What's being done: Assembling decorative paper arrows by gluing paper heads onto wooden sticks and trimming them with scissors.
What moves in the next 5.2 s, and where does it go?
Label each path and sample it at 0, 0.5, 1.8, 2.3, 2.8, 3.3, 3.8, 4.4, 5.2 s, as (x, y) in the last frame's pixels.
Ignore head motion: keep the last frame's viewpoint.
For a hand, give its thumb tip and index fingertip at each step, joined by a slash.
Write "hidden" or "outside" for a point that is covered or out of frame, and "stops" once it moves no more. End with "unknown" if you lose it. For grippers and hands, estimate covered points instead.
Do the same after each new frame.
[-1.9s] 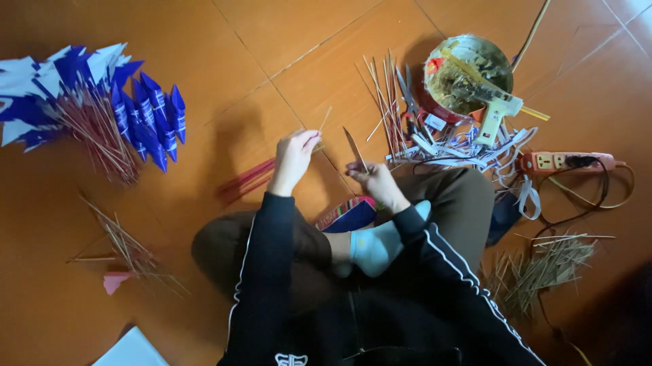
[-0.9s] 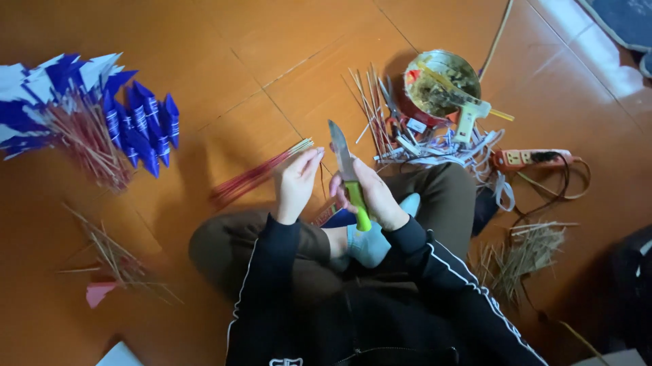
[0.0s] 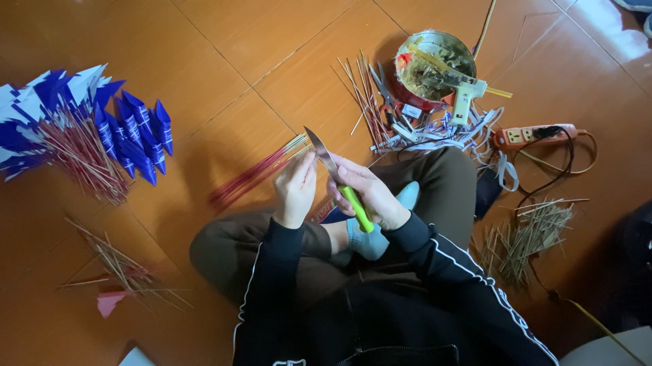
green-handled knife: (340, 182) (340, 182) (344, 184) (337, 186) (338, 187) (341, 183) (336, 185) (337, 182) (317, 163)
thin red wooden stick: (319, 171) (324, 172) (331, 176) (327, 177) (327, 171) (337, 162) (343, 163) (357, 152) (335, 162)
left hand: (316, 159)/(318, 151) (316, 163)/(319, 156) (323, 167)/(322, 168) (324, 170)/(323, 169) (327, 177)/(324, 175) (325, 177)/(322, 176) (327, 176)/(327, 173) (332, 178)/(326, 180) (338, 166)/(338, 163)
right hand: (342, 166)/(324, 149) (339, 171)/(324, 153) (345, 168)/(328, 152) (340, 175)/(325, 161) (342, 175)/(324, 171) (344, 170)/(325, 171) (342, 171)/(322, 158) (343, 169)/(324, 159) (326, 173)/(319, 187)

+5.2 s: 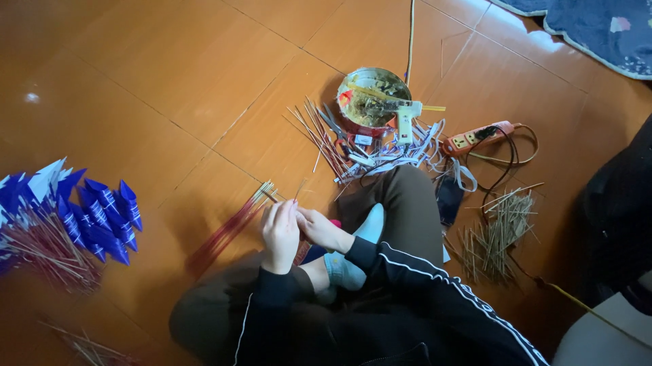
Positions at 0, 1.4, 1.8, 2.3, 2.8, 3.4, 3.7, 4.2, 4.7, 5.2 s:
green-handled knife: (279, 204) hidden hidden hidden hidden (290, 210) (294, 211) (304, 206) (288, 214) (294, 212)
thin red wooden stick: hidden hidden hidden (231, 210) (224, 202) (241, 189) (247, 206) (266, 211) (272, 212) (279, 210)
left hand: (297, 203)/(297, 201) (235, 223)/(224, 215) (233, 223)/(229, 219) (224, 215)/(227, 217) (222, 207)/(222, 204) (250, 191)/(247, 187) (236, 194)/(233, 190) (250, 199)/(248, 196) (267, 203)/(266, 202) (275, 202)/(272, 201)
right hand: (290, 212)/(286, 226) (331, 182)/(335, 179) (329, 178)/(333, 174) (321, 185)/(324, 179) (316, 182)/(315, 179) (290, 222)/(286, 218) (297, 222)/(292, 219) (302, 196)/(291, 192) (289, 208)/(270, 189) (295, 202)/(277, 186)

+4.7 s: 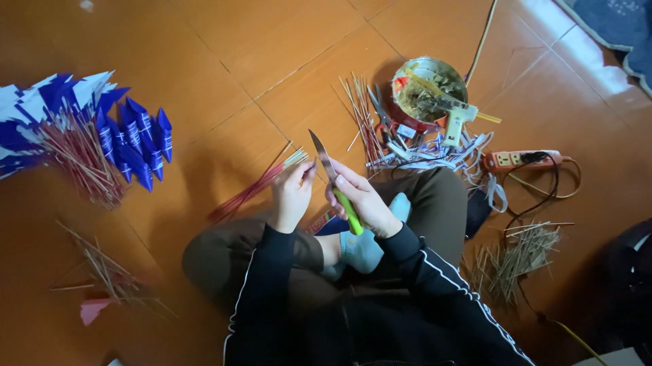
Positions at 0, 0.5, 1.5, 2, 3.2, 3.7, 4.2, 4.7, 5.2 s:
green-handled knife: (336, 184) (342, 184) (343, 184) (343, 186) (341, 189) (342, 193) (342, 199) (342, 195) (337, 202)
left hand: (315, 168)/(314, 167) (322, 169)/(321, 168) (326, 172)/(323, 169) (325, 173)/(323, 172) (327, 170)/(326, 168) (319, 172)/(323, 173) (320, 176)/(322, 173) stops
right hand: (339, 178)/(324, 155) (346, 174)/(331, 154) (348, 172)/(332, 155) (346, 175)/(330, 158) (342, 181)/(331, 162) (340, 182)/(329, 169) (339, 183)/(330, 171) (341, 182)/(331, 169) (337, 188)/(333, 159)

